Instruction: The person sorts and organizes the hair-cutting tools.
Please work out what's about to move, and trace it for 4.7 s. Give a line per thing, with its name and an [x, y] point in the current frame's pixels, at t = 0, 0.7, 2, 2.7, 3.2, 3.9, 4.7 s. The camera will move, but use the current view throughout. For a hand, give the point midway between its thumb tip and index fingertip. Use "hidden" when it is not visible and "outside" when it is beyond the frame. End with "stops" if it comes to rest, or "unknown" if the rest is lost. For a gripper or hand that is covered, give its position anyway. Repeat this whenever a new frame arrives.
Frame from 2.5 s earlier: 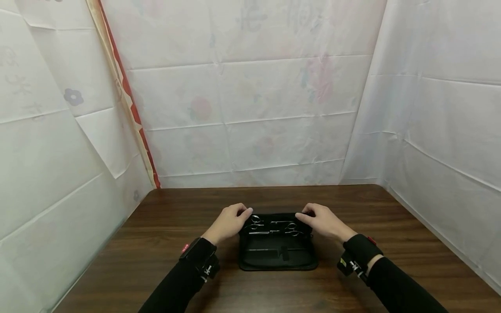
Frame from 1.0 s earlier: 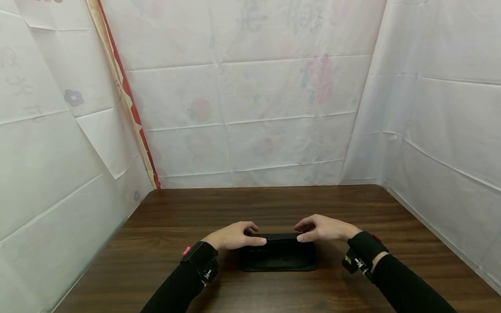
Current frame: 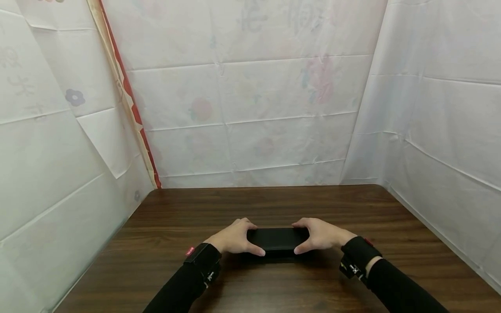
right hand: [287, 237] [286, 238] [306, 233] [306, 233] [311, 235] [307, 235] [312, 238]

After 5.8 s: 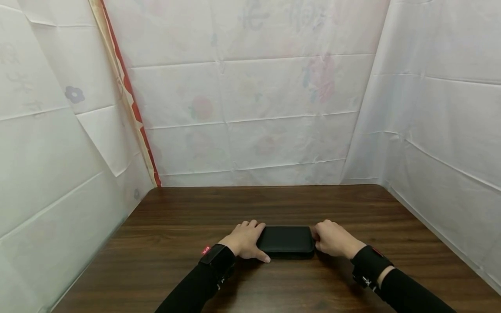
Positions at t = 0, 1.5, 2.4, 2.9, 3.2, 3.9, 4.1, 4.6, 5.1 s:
right hand: [314, 243] [315, 252] [313, 256] [312, 259] [311, 259] [309, 260] stops

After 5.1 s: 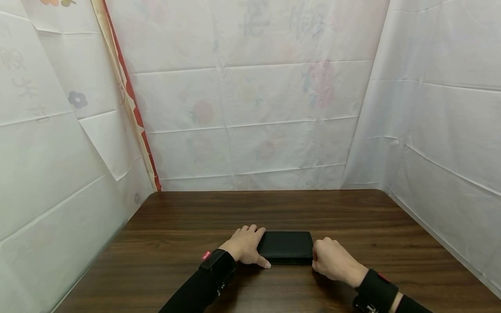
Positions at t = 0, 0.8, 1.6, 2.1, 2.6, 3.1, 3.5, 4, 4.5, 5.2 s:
right hand: [309, 267] [307, 269] [300, 271] [298, 270] [295, 270] [291, 271] [288, 271] [285, 271] [283, 270] [279, 269]

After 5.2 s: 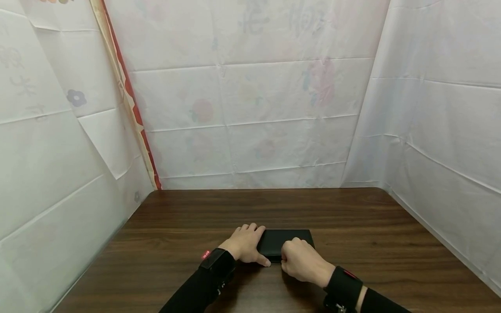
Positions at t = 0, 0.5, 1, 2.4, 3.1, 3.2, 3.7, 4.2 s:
left hand: [262, 246] [262, 247] [262, 247] [275, 265] [276, 268] [276, 267] [274, 261] [275, 261]
right hand: [278, 267] [282, 271] [284, 274] [281, 272] [284, 253] [283, 249] [280, 247] [280, 247]

